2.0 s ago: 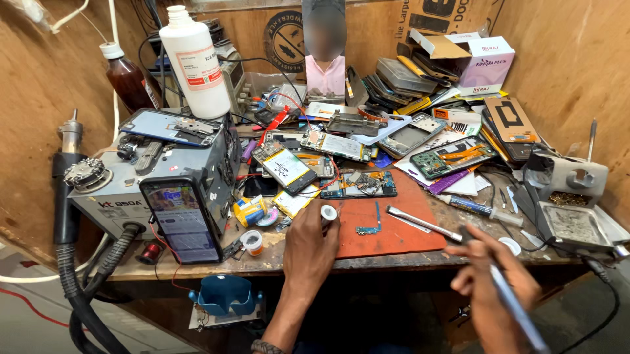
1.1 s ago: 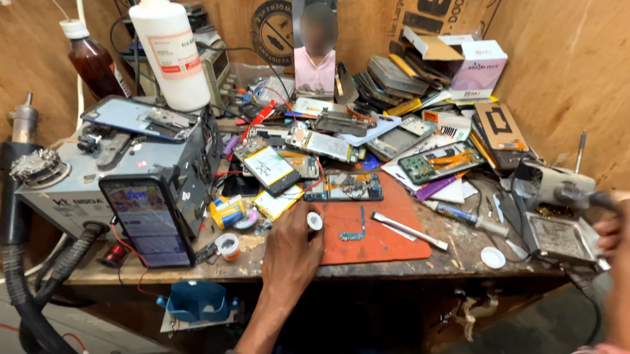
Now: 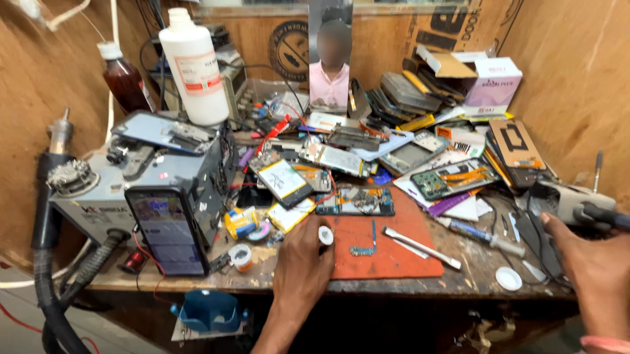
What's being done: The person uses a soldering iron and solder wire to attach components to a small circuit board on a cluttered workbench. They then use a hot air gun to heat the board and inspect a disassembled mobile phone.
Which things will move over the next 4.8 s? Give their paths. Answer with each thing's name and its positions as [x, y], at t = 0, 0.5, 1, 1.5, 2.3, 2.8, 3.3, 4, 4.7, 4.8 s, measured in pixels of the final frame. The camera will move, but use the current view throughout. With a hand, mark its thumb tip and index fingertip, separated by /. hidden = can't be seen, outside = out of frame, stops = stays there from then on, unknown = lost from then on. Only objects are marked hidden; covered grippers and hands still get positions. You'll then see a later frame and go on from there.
small white spool of solder wire: [325, 237] [325, 235] [329, 249] [323, 239] [324, 231] [338, 233] [355, 244] [359, 239] [353, 247] [353, 248]
metal tweezers: [422, 248] [422, 248] [407, 250] [418, 224] [416, 229] [391, 242] [371, 251] [381, 251] [380, 260] [380, 261]
soldering iron stand with sponge tray: [579, 216] [577, 233] stops
left hand: [325, 240]/[323, 229] [328, 235]/[323, 229] [335, 244]/[328, 222] [334, 234]/[324, 225] [333, 236]/[334, 218] [341, 242]/[340, 218] [345, 259]/[351, 247] [344, 249]/[350, 235] [351, 259]/[350, 239] [350, 259]/[352, 240]
right hand: [547, 217]/[572, 228] [557, 244]/[598, 277] [430, 258]/[432, 248] [448, 240]/[453, 230] [399, 217]/[394, 242] [375, 228]/[369, 225] [368, 254]/[361, 227] [368, 255]/[367, 230] [364, 262]/[366, 237] [363, 263]/[366, 237]

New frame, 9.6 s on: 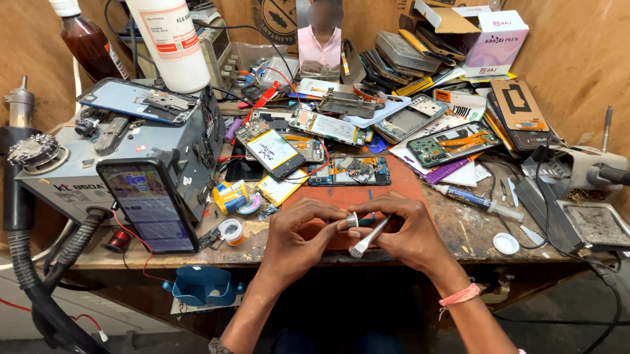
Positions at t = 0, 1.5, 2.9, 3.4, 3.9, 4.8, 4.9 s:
small white spool of solder wire: [348, 221] [347, 220] [343, 227] [345, 226] [319, 204] [305, 196] [302, 195]
metal tweezers: [371, 236] [385, 235] [377, 241] [388, 235] [430, 201] [437, 211] [437, 210]
left hand: [340, 226]/[341, 216] [347, 231]/[348, 210] [348, 232]/[345, 218] [346, 238]/[347, 216] [325, 210]/[319, 197] [297, 201]/[306, 183] [303, 203]/[301, 184]
right hand: [354, 235]/[353, 211] [360, 235]/[363, 210] [360, 241]/[361, 217] [362, 237]/[363, 213] [439, 173]/[385, 186] [417, 179]/[391, 195] [416, 180]/[392, 195]

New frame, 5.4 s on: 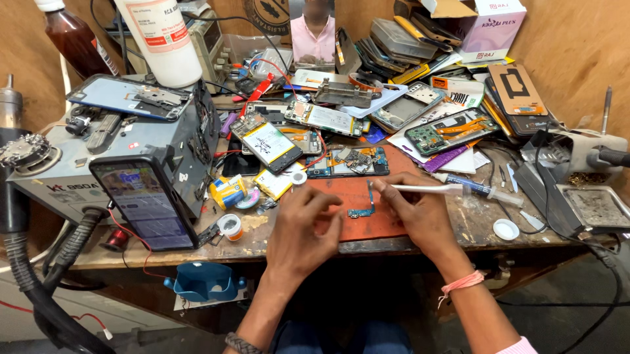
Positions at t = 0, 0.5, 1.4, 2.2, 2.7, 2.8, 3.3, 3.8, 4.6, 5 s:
metal tweezers: [418, 189] [391, 193] [420, 179] [403, 201] [397, 207] [395, 211] [395, 211] [405, 203] [405, 205] [403, 193]
left hand: [339, 215]/[338, 203] [350, 223]/[346, 213] [352, 221]/[346, 215] [346, 217]/[347, 210] [325, 207]/[330, 203] [329, 217]/[335, 214] [328, 219]/[337, 204] [325, 219]/[339, 206] [342, 213]/[339, 198] [329, 210]/[333, 198]
right hand: [379, 187]/[378, 194] [360, 207]/[364, 210] [384, 178]/[390, 193] [372, 197]/[369, 187] [366, 213]/[361, 198] [366, 215]/[355, 198] [362, 213]/[356, 193] [370, 205]/[366, 186] [374, 193]/[371, 183] [379, 186]/[375, 168]

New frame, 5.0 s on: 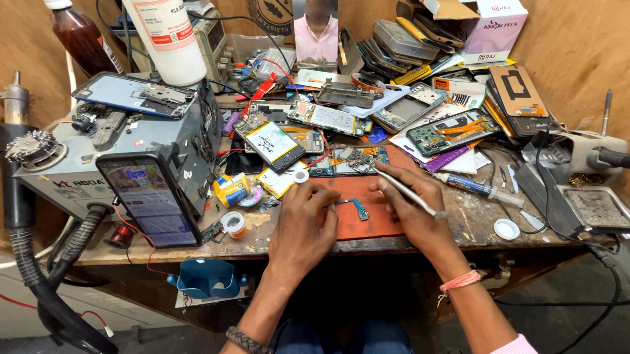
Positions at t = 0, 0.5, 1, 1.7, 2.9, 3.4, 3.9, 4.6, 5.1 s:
metal tweezers: [406, 192] [404, 189] [395, 176] [388, 179] [382, 181] [388, 178] [386, 179] [385, 175] [391, 176]
left hand: [331, 208]/[335, 196] [354, 218]/[356, 208] [351, 218]/[353, 208] [355, 228]/[352, 212] stops
right hand: [382, 184]/[377, 167] [372, 188]/[379, 195] [383, 179]/[378, 193] [366, 200]/[369, 202] [367, 195]/[371, 207] [368, 197]/[376, 206] [365, 200]/[370, 202] [364, 195]/[371, 197] [368, 191]/[371, 191]

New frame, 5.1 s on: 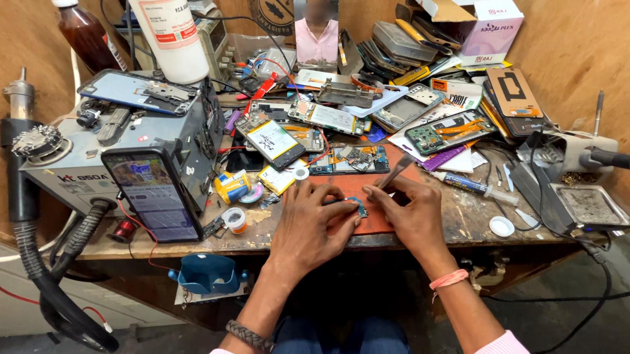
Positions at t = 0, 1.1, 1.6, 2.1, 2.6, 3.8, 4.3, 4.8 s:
left hand: [355, 223]/[352, 209] [351, 219]/[348, 200] [346, 215]/[350, 204] stops
right hand: [370, 191]/[372, 191] [367, 191]/[371, 196] [364, 196]/[365, 201] [365, 196]/[367, 204] [364, 196]/[370, 202] [369, 191]/[373, 197] [371, 186]/[378, 202] [372, 189]/[374, 197]

